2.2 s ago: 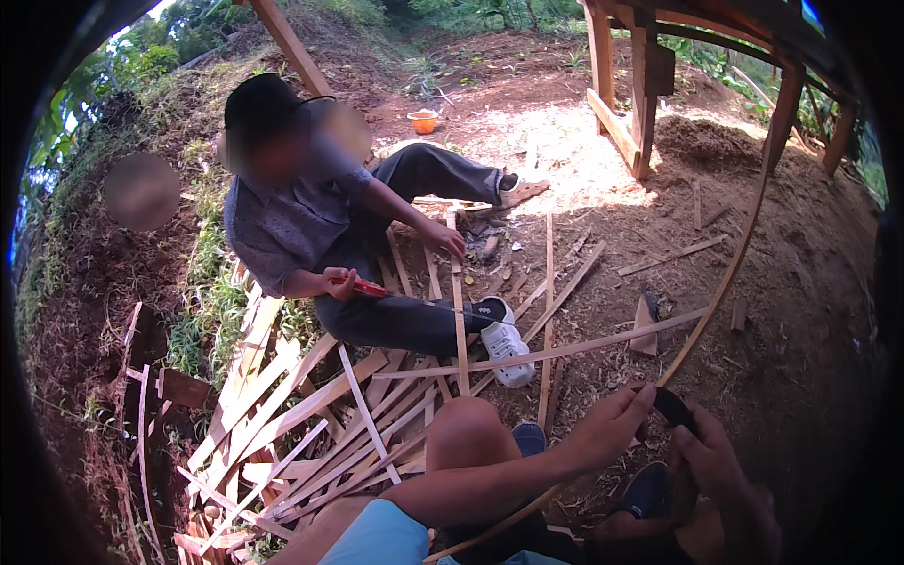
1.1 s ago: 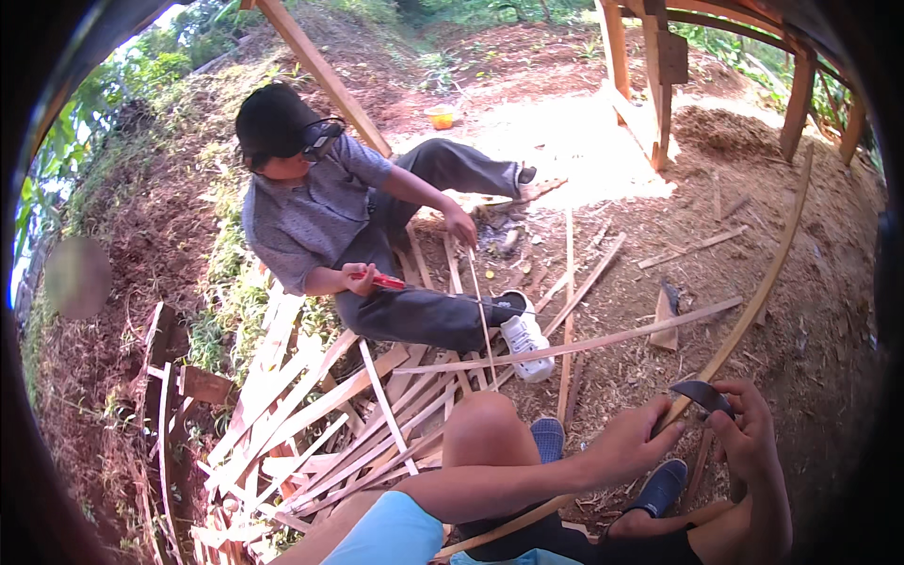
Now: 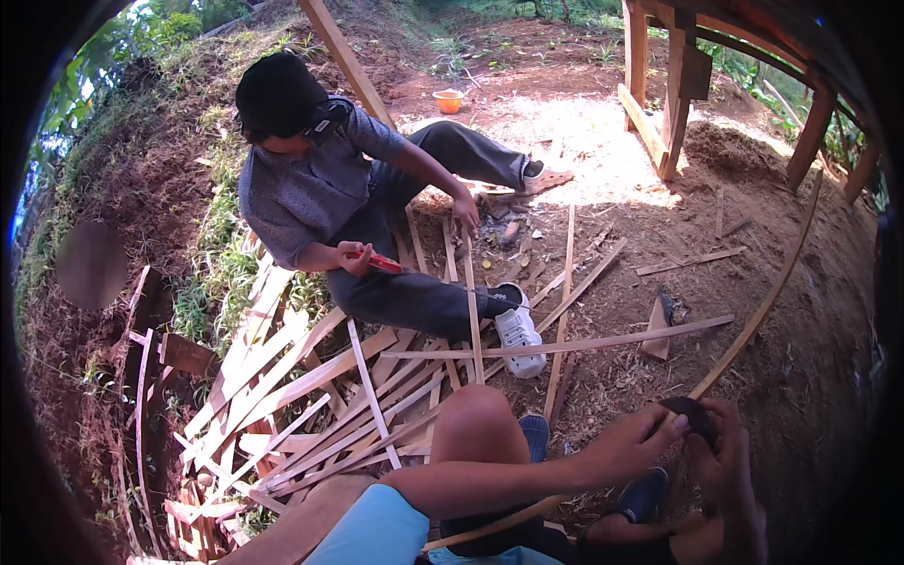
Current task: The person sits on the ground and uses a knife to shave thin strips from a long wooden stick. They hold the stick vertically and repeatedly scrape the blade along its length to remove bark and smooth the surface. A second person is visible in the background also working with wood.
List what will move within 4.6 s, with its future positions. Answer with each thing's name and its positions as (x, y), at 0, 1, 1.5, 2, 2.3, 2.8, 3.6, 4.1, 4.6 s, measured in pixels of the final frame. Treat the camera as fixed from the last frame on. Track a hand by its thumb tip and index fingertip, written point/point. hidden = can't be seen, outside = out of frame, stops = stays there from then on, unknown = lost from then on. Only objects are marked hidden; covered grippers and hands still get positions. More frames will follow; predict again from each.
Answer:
knife with dark curved blade and wooden handle: (701, 420) (793, 361) (702, 414) (693, 418) (692, 418) (685, 420) (681, 421) stops
left hand: (672, 419)/(670, 420) (667, 401)/(655, 427) (671, 408)/(669, 417) (671, 410)/(670, 419) (672, 416)/(676, 410) (670, 426)/(674, 413) (670, 433)/(675, 417) (667, 436)/(670, 418) (667, 448)/(672, 425)
right hand: (693, 429)/(705, 396) (781, 368)/(796, 336) (698, 430)/(705, 399) (695, 437)/(697, 409) (691, 439)/(691, 408) (688, 436)/(682, 405) (684, 439)/(679, 410) (678, 436)/(671, 408) (674, 442)/(672, 415)

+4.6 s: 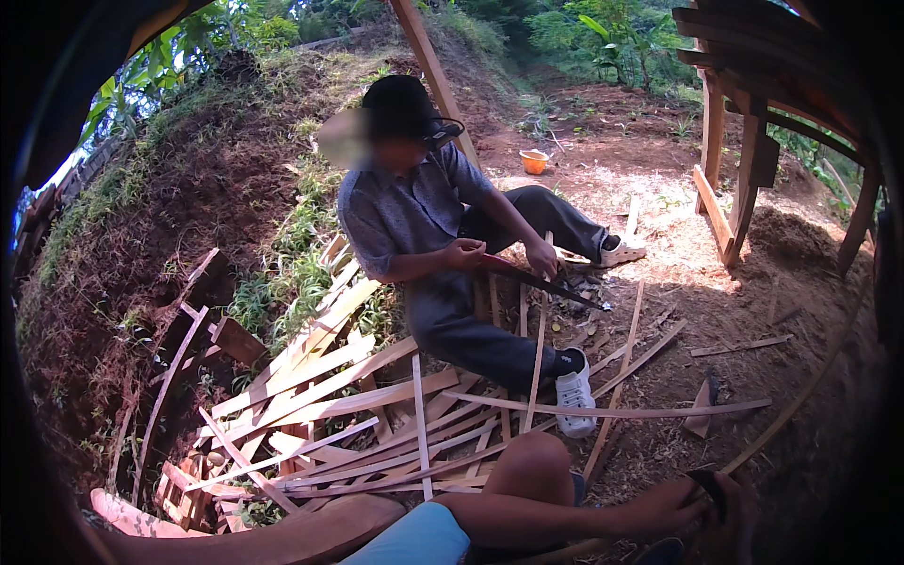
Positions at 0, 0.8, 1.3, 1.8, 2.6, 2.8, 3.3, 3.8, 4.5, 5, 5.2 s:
long thin wooden strip: (768, 434) (764, 442) (760, 447) (758, 451) (760, 448) (760, 441) (766, 441) (786, 415) (728, 430) (754, 405) (750, 401)
knife with dark curved blade and wooden handle: (715, 489) (744, 484) (773, 456) (737, 477) (760, 459) (736, 475) (756, 471) (814, 419) (797, 413) (758, 420) (742, 422)
left hand: (704, 507)/(711, 489) (706, 506)/(693, 500) (707, 502)/(698, 496) (704, 507)/(697, 498) (712, 502)/(712, 492) (711, 497)/(713, 484) (713, 489)/(717, 483) (770, 432)/(766, 444) (707, 458)/(701, 474) (712, 447)/(711, 456) (713, 440)/(712, 452)
right hand: (710, 503)/(713, 479) (741, 504)/(748, 475) (749, 488)/(760, 455) (722, 513)/(746, 478) (711, 504)/(724, 472) (698, 507)/(709, 478) (751, 488)/(767, 455) (811, 418)/(823, 392) (793, 411)/(797, 388) (756, 443)/(764, 417) (743, 451)/(747, 425)

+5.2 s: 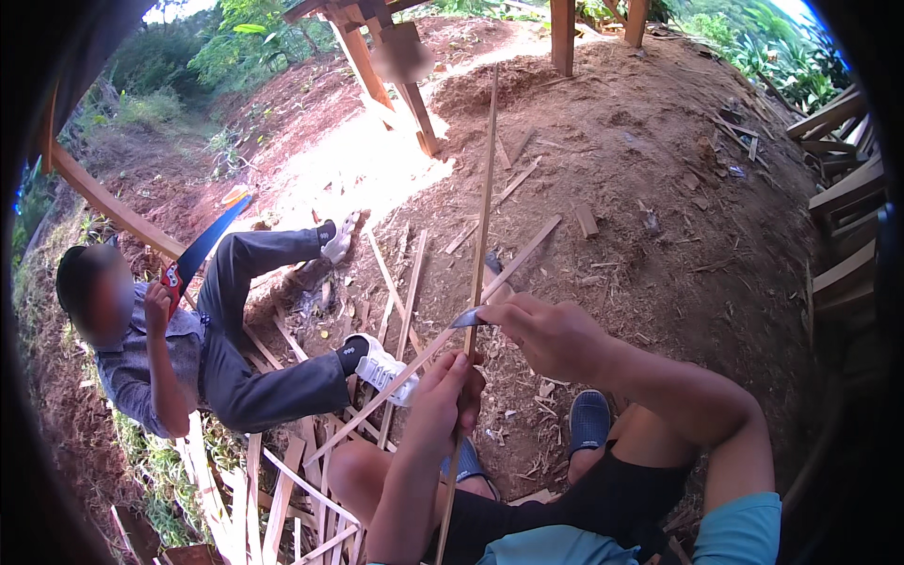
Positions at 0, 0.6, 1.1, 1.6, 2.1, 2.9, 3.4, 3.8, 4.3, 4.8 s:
long thin wooden strip: (476, 290) (475, 288) (472, 290) (504, 292) (498, 289) (511, 296) (503, 301) (496, 304) (501, 309) (511, 303)
knife with dark curved blade and wooden handle: (483, 315) (487, 307) (483, 323) (544, 251) (505, 290) (520, 309) (512, 293) (499, 314) (528, 298) (546, 288)
left hand: (464, 358)/(481, 361) (458, 364)/(481, 371) (463, 367)/(481, 374) (483, 374)/(504, 380) (478, 365)/(502, 377) (469, 371)/(506, 395) (473, 378)/(506, 401) (467, 379)/(497, 397) (466, 390)/(502, 406) (473, 390)/(509, 406)
right hand: (515, 334)/(491, 313) (508, 327)/(496, 303) (501, 339)/(493, 317) (548, 268)/(552, 254) (522, 308)/(519, 287) (533, 326)/(533, 300) (533, 311)/(523, 286) (517, 328)/(505, 304) (539, 312)/(538, 294) (551, 291)/(558, 284)

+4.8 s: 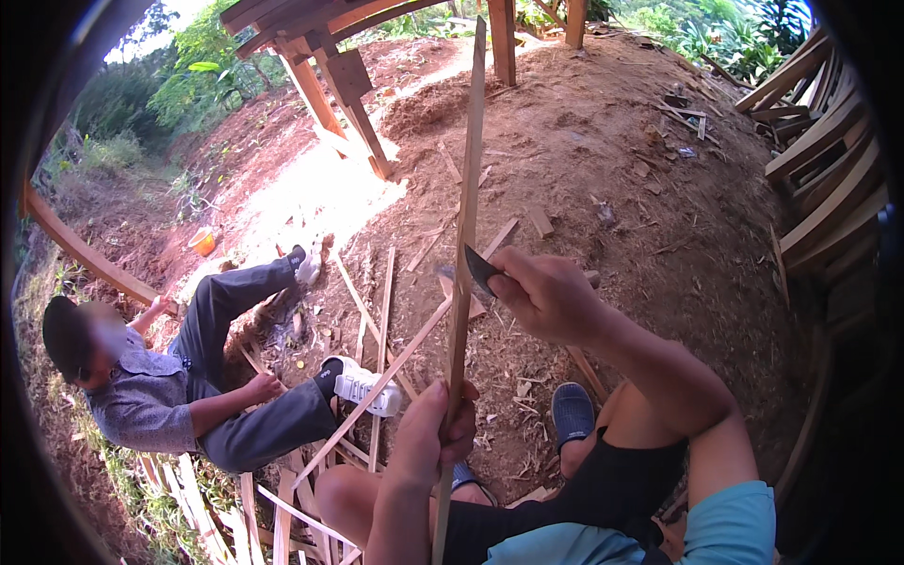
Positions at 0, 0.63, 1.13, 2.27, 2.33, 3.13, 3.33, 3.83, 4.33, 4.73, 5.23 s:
long thin wooden strip: (462, 297) (472, 294) (467, 299) (478, 305) (481, 303) (495, 296) (484, 308) (488, 304) (500, 308) (499, 301) (504, 308)
knife with dark curved blade and wooden handle: (493, 278) (494, 268) (482, 275) (539, 230) (534, 237) (517, 250) (496, 315) (525, 281) (518, 299) (509, 318) (524, 283)
left hand: (437, 383)/(475, 396) (452, 385)/(482, 395) (451, 384)/(482, 393) (459, 392)/(490, 397) (461, 390)/(492, 396) (475, 387)/(498, 387) (474, 389)/(490, 386) (477, 388)/(490, 389) (484, 401)/(495, 406) (486, 388)/(501, 388) (485, 393)/(503, 392)
right hand: (498, 280)/(504, 273) (496, 270)/(510, 265) (487, 272)/(500, 268) (538, 223)/(544, 228) (534, 229)/(542, 234) (512, 262)/(531, 266) (501, 310)/(514, 311) (529, 296)/(529, 289) (526, 296)/(536, 289) (519, 313)/(534, 311) (527, 286)/(540, 285)

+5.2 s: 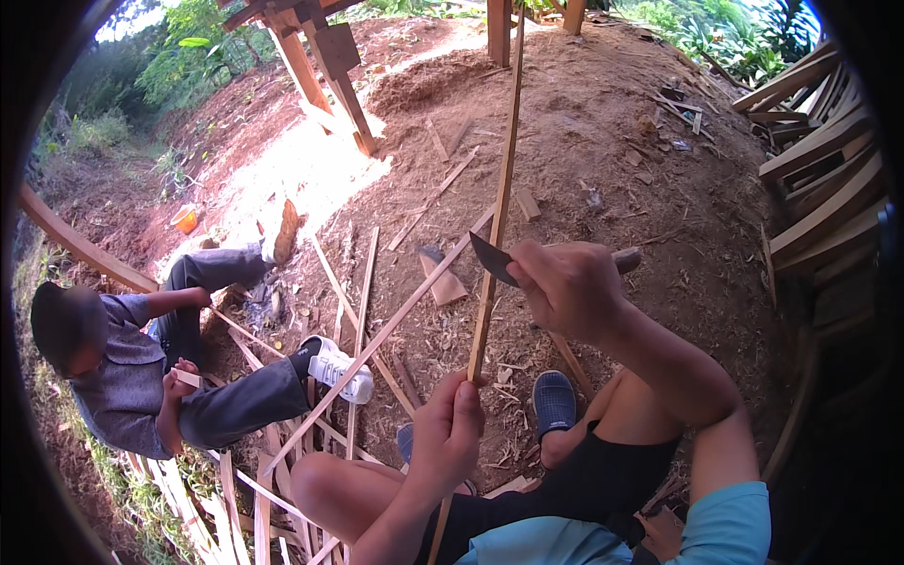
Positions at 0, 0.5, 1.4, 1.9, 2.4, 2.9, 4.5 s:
knife with dark curved blade and wooden handle: (510, 268) (514, 264) (508, 294) (497, 274) (498, 288) (488, 296) (491, 316)
right hand: (514, 272)/(527, 272) (508, 285)/(526, 288) (514, 283)/(533, 289) (503, 278)/(517, 285) (504, 278)/(524, 286) (493, 283)/(517, 290) (498, 303)/(519, 310)

